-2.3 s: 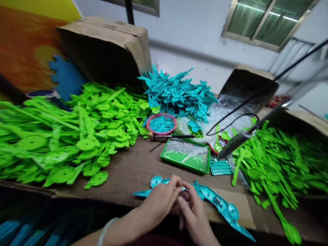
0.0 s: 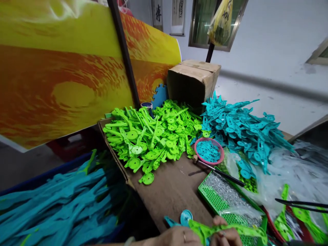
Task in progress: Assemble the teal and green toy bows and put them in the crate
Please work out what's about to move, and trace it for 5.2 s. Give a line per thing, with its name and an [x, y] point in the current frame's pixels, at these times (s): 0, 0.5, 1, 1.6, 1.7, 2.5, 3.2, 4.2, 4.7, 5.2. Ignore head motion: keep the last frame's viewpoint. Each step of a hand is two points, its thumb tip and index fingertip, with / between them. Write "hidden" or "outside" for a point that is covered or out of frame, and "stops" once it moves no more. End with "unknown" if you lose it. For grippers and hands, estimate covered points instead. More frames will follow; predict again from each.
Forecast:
green bow limb with disc end: [220, 232] [215, 222] [216, 234] [218, 242] [218, 243] [211, 217] [217, 219] outside outside outside
left hand: outside [209, 233]/[215, 227] outside/[212, 229] outside/[211, 240] outside/[211, 241] [207, 232]/[203, 228] outside/[211, 238] outside outside outside

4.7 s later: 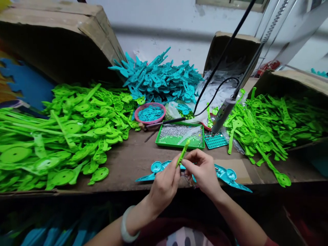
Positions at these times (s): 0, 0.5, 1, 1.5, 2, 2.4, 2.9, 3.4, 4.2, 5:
green bow limb with disc end: [179, 162] [179, 162] [180, 166] [183, 170] [160, 166] [129, 170] [147, 176] [152, 178] [156, 169] [139, 167]
left hand: [178, 170]/[183, 153] [177, 171]/[181, 155] [178, 173]/[183, 161] [180, 178]/[187, 166] [161, 145]/[165, 155] [123, 159]/[129, 162] [150, 157]/[154, 169] [155, 165]/[159, 175] [157, 171]/[163, 173] [140, 154]/[147, 165]
right hand: [179, 161]/[187, 163] [182, 162]/[181, 161] [184, 164]/[182, 166] [182, 169]/[190, 165] [176, 170]/[176, 169] [158, 179]/[158, 183] [150, 161]/[147, 162] [158, 161]/[157, 163] [157, 165]/[156, 166] [161, 172]/[161, 176]

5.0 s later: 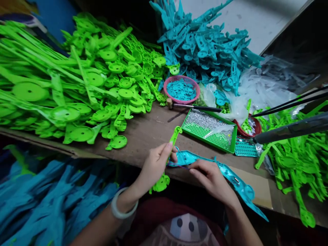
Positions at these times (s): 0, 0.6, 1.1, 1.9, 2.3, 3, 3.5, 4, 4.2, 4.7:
teal toy bow body: [211, 163] [216, 166] [221, 173] [224, 176] stops
green bow limb with disc end: [168, 156] [162, 137] [168, 151] stops
left hand: [174, 142]/[175, 154] [161, 121]/[160, 128] [167, 137]/[164, 146] [165, 138]/[163, 147] [165, 137]/[165, 144] [168, 146]/[165, 148] [167, 150]/[164, 148] stops
right hand: [190, 169]/[188, 173] [186, 158]/[185, 162] [181, 166]/[179, 163] [173, 157]/[172, 160] [171, 156]/[173, 160] [172, 156]/[172, 160] [171, 158]/[170, 161] [167, 155]/[171, 157] [167, 156]/[171, 158] [171, 155]/[172, 159]

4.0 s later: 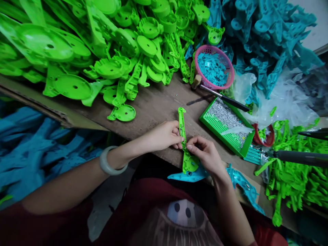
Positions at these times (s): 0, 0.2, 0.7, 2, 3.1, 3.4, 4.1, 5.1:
left hand: [185, 139]/[183, 137] [184, 139]/[183, 136] [185, 139]/[182, 136] [188, 154]/[184, 138] [193, 155]/[186, 141] [193, 154]/[188, 141] [196, 149]/[188, 145] [190, 160]/[191, 148]
right hand: [186, 146]/[188, 148] [185, 147]/[187, 149] [188, 146]/[188, 150] [189, 151]/[189, 154] [193, 153]/[188, 152] [191, 157]/[185, 148] [192, 159]/[185, 147] [195, 169]/[188, 160]

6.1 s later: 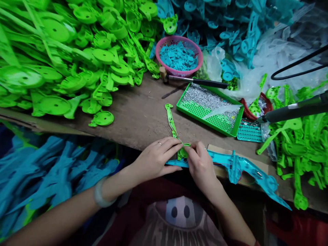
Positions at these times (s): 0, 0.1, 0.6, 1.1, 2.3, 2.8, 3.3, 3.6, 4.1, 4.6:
teal toy bow body: [232, 164] [232, 164] [232, 164] [232, 164] [237, 164] [242, 161] [241, 163] [239, 166] stops
green bow limb with disc end: [175, 134] [175, 132] [181, 129] [183, 131] [192, 129] [201, 126] [196, 126] [201, 126] [205, 129] [203, 135]
left hand: [180, 166]/[184, 146] [180, 166]/[183, 146] [182, 165]/[185, 145] [185, 167]/[188, 148] [185, 164]/[193, 154] [185, 163]/[194, 152] [194, 155]/[195, 147] [191, 155]/[194, 151] [196, 156]/[200, 156] [194, 158]/[202, 156]
right hand: [190, 153]/[182, 150] [190, 152]/[183, 150] [194, 150]/[186, 151] [195, 151]/[190, 152] [204, 152]/[199, 155] [202, 153]/[199, 155] [202, 151]/[201, 154] [201, 153]/[198, 157] [208, 161]/[199, 158] [212, 159]/[204, 158]

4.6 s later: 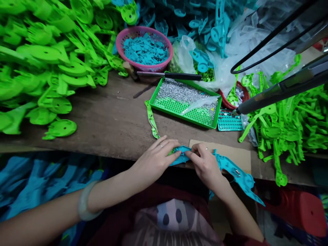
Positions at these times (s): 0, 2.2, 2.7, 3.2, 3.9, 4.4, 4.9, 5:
teal toy bow body: [216, 160] hidden [210, 152] stops
green bow limb with disc end: [155, 134] [144, 75] [144, 75] [144, 75] [141, 132] [138, 132] [142, 135] [140, 135]
translucent plastic blade insert: hidden hidden hidden [215, 219] [139, 133] [132, 137] [138, 143] [136, 143]
right hand: [192, 155]/[184, 155] [288, 67]/[283, 69] unknown

